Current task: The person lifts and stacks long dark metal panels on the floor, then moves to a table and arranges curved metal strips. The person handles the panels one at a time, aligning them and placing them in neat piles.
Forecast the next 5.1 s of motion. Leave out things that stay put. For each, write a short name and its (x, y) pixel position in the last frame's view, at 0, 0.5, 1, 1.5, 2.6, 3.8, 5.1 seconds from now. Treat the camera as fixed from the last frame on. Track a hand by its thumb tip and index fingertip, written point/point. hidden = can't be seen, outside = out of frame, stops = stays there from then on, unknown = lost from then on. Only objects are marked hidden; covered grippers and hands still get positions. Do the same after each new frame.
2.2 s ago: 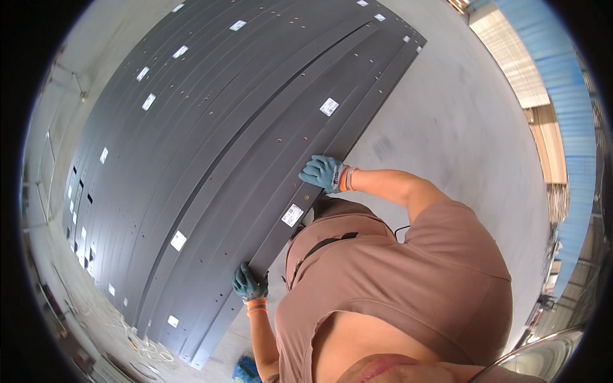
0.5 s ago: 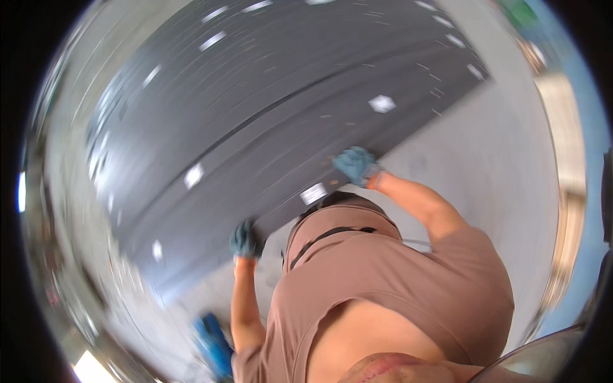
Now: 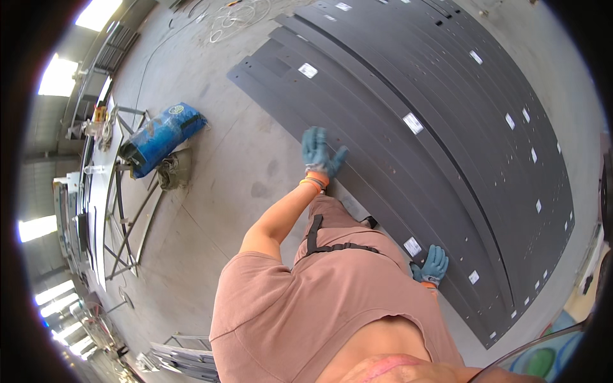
long dark panel with white labels and drilled holes: (407, 241) (332, 170) (331, 158) (332, 150) (332, 152) (409, 239) (426, 261)
left hand: (341, 152)/(321, 131) (271, 102)/(264, 109) (273, 100)/(265, 104) (274, 100)/(266, 102) (274, 99)/(265, 101) (402, 233)/(424, 226) (402, 243)/(421, 240)
right hand: (413, 262)/(432, 244) (342, 186)/(351, 158) (347, 182)/(354, 151) (351, 183)/(357, 151) (351, 182)/(356, 150) (428, 265)/(436, 272) (474, 314)/(464, 321)

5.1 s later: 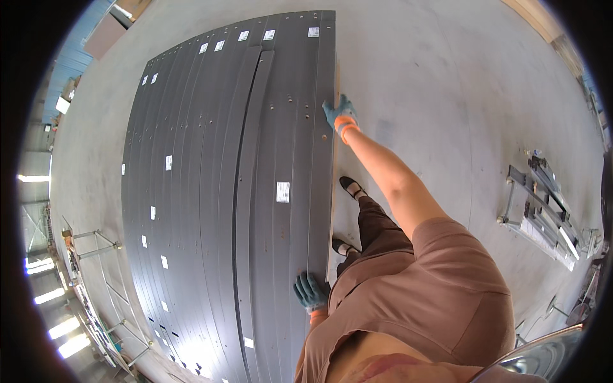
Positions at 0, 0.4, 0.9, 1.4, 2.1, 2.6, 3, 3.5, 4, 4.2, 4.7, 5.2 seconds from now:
long dark panel with white labels and drilled holes: (319, 260) (321, 250) (330, 249) (328, 275) stops
narrow dark strip with a large white label: (243, 278) (243, 278) (243, 278) (243, 278) (255, 291) (276, 288) (293, 284) (298, 284) (300, 284) (301, 285) stops
left hand: (324, 280)/(308, 274) (328, 290)/(310, 281) (327, 285)/(315, 278) (288, 285)/(270, 287) (260, 300)/(247, 302) (281, 295)/(270, 299) (295, 293)/(285, 298) (295, 296)/(290, 298) (298, 298)/(294, 301) (299, 299)/(295, 302) (300, 300)/(295, 303) (300, 305)/(297, 308)
right hand: (322, 103)/(341, 96) (319, 54)/(340, 48) (325, 51)/(339, 47) (268, 181)/(250, 175) (263, 203)/(242, 202) (284, 183)/(261, 185) (301, 180)/(277, 182) (303, 183)/(283, 185) (308, 186)/(287, 189) (309, 187)/(289, 190) (306, 190)/(290, 191) (307, 193)/(294, 194)

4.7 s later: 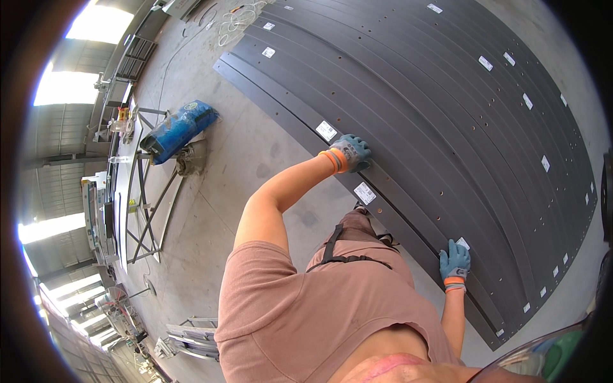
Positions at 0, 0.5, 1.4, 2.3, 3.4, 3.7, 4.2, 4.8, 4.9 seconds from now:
narrow dark strip with a large white label: (376, 176) (373, 179) (394, 203) (397, 200) (371, 180) stops
narrow dark strip with a label near one end: (417, 109) (417, 109) (417, 109) (417, 109) (421, 129) (405, 142) (395, 166) (397, 170) (397, 171)
left hand: (366, 166)/(364, 155) (361, 162)/(359, 154) (368, 219)/(406, 204) (376, 222)/(407, 206) (427, 134)/(432, 116) (409, 144)/(411, 131) (397, 179)/(402, 157) stops
right hand: (443, 252)/(452, 240) (441, 251)/(449, 241) (416, 265)/(444, 240) (418, 263)/(445, 244) (486, 218)/(502, 204) (470, 234)/(488, 220) (461, 253)/(478, 237) stops

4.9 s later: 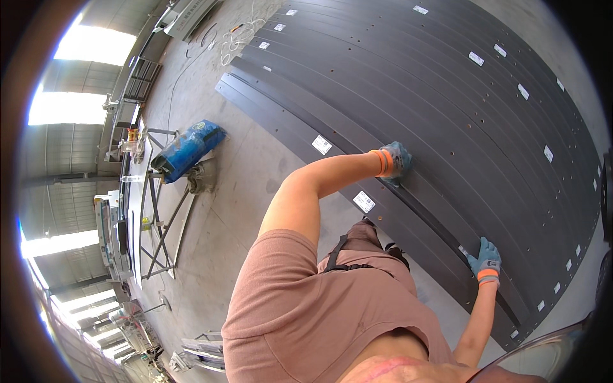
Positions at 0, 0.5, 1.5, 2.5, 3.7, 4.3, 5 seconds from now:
narrow dark strip with a label near one end: (400, 177) (397, 179) (393, 184) (401, 180) (415, 188) (425, 185) (418, 181)
left hand: (396, 182)/(399, 165) (394, 187)/(397, 170) (400, 178)/(389, 169) (334, 151)/(321, 136) (339, 157)/(326, 142) stops
right hand: (470, 257)/(484, 238) (468, 261)/(482, 241) (474, 255)/(479, 244) (402, 195)/(404, 175) (361, 157)/(365, 140) (374, 148)/(373, 132) (354, 148)/(354, 132)

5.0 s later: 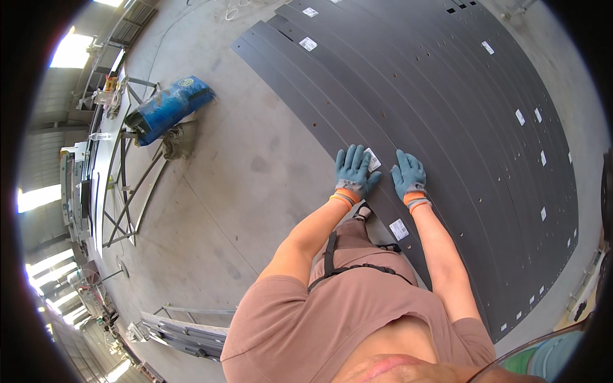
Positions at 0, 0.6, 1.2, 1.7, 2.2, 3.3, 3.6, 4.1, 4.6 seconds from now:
narrow dark strip with a label near one end: (419, 196) (418, 196) (416, 195) (214, 8) stops
left hand: (377, 174)/(368, 152) (378, 175)/(369, 155) (375, 175)/(366, 151) (365, 164)/(359, 145) (431, 235)/(447, 222) (406, 249)/(419, 234) (310, 212)/(305, 195) (250, 148)/(244, 140) (229, 82)/(226, 81)
right hand: (395, 167)/(399, 151) (394, 168)/(398, 151) (392, 165)/(394, 150) (387, 190)/(404, 173) (434, 253)/(455, 245) (423, 267)/(438, 258) (370, 221)/(381, 206) (301, 122)/(306, 103) (271, 72)/(280, 52)

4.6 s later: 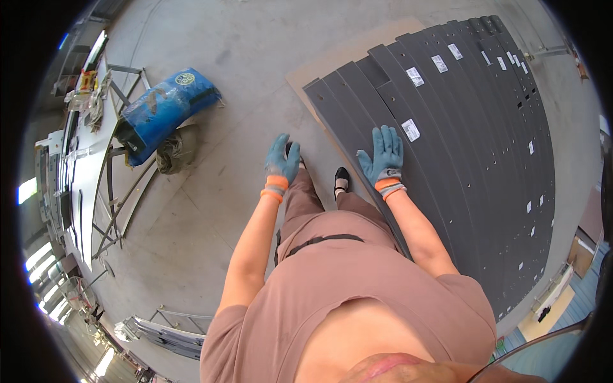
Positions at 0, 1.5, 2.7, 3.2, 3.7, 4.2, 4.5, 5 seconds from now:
left hand: (297, 145)/(286, 135) (339, 92)/(341, 82) (340, 92)/(344, 85) (342, 89)/(346, 82) (293, 84)/(284, 69) (198, 201)/(198, 199) (177, 226)/(181, 225) (213, 267)/(219, 263)
right hand: (361, 152)/(377, 130) (344, 111)/(366, 92) (345, 108)/(364, 90) (348, 104)/(365, 88) (362, 99)/(377, 85) (240, 105)/(245, 88) (178, 142)/(179, 131) (147, 202)/(149, 196)

